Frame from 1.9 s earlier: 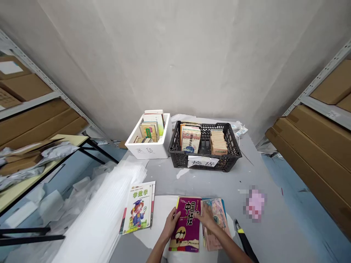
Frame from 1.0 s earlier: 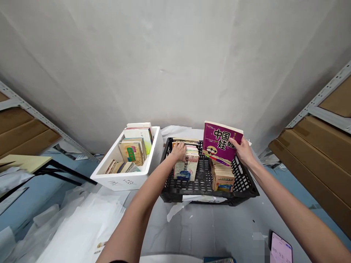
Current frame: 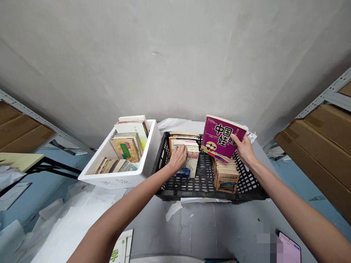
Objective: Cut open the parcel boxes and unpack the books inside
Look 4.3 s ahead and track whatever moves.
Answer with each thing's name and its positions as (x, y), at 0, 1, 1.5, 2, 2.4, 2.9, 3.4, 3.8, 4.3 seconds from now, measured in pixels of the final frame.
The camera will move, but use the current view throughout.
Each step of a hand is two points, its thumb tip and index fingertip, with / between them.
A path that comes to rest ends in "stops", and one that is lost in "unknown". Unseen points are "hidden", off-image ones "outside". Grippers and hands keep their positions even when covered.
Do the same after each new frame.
purple-covered books: (222, 139) (188, 155) (188, 152) (185, 146) stops
stack of books with pink and teal cover: (219, 261) (219, 261) (219, 261) (219, 261) (219, 261) (219, 261) outside (211, 262) (203, 208)
left hand: (185, 157)/(187, 147) (177, 179)/(182, 176) (182, 165)/(186, 159) (182, 159)/(185, 152) (182, 155)/(188, 149) (208, 249)/(209, 240) unknown
right hand: (232, 134)/(232, 130) (197, 148)/(196, 144) (194, 156)/(197, 150) (186, 159)/(186, 157) (196, 161)/(192, 158) outside/(239, 252) outside outside (224, 246)/(219, 225)

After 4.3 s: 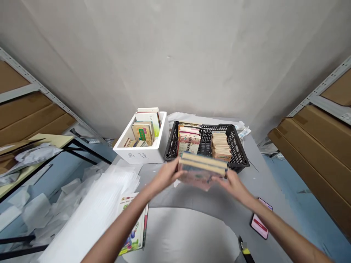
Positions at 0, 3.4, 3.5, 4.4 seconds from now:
stack of books with pink and teal cover: (202, 169) (186, 153) stops
white math book with cartoon cover: (133, 226) (139, 220) (137, 214) (137, 115)
white and red history book: (146, 225) hidden hidden (152, 119)
left hand: (184, 172)/(185, 164) (124, 223)/(123, 220) (116, 221)/(117, 216) (123, 122)/(128, 121)
right hand: (214, 178)/(212, 171) (146, 216)/(149, 208) (146, 206)/(155, 186) (136, 104)/(139, 104)

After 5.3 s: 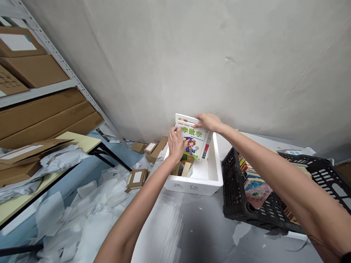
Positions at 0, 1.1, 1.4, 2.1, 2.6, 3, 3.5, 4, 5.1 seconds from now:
white math book with cartoon cover: (190, 139) (193, 156) (193, 156) (195, 162) (197, 156) (197, 158) (207, 129) (189, 133) (189, 136)
white and red history book: (207, 146) (203, 116) (210, 115) (190, 137) (193, 130) (193, 130) (193, 130) (193, 130) (196, 137)
left hand: (187, 138)/(182, 127) (193, 147)/(191, 134) (192, 150)/(192, 133) (190, 157)/(188, 148) (187, 146)/(186, 136) (182, 143)/(185, 139) (190, 148)/(190, 136) (187, 157)/(190, 146) (183, 136)/(180, 126)
right hand: (193, 126)/(194, 123) (207, 105)/(209, 108) (213, 106)/(214, 109) (188, 131)/(188, 130) (204, 140)/(202, 137) (205, 149)/(202, 148) (217, 120)/(216, 121) (195, 126)/(194, 125) unknown

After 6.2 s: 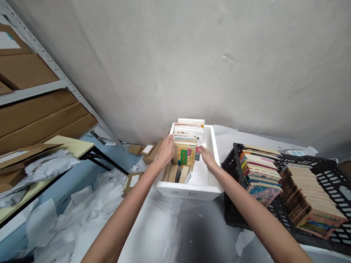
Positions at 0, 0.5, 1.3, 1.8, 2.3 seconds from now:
left hand: (174, 144)/(175, 136) outside outside unknown
right hand: (197, 146)/(194, 145) outside outside outside outside

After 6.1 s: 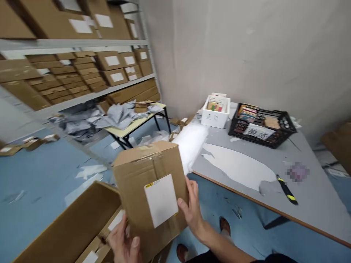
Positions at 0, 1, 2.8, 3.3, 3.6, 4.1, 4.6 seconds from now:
tall cardboard parcel with white label: (154, 197) (253, 163) hidden hidden hidden (259, 163) (259, 163)
long flat cardboard parcel with white label: hidden hidden outside outside outside outside (195, 170)
right hand: (178, 198)/(184, 175) (272, 152)/(278, 151) unknown

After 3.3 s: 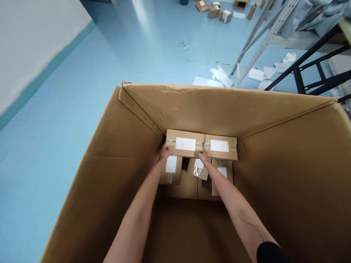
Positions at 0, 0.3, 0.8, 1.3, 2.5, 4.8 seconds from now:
long flat cardboard parcel with white label: (185, 144) (180, 149) hidden hidden hidden hidden

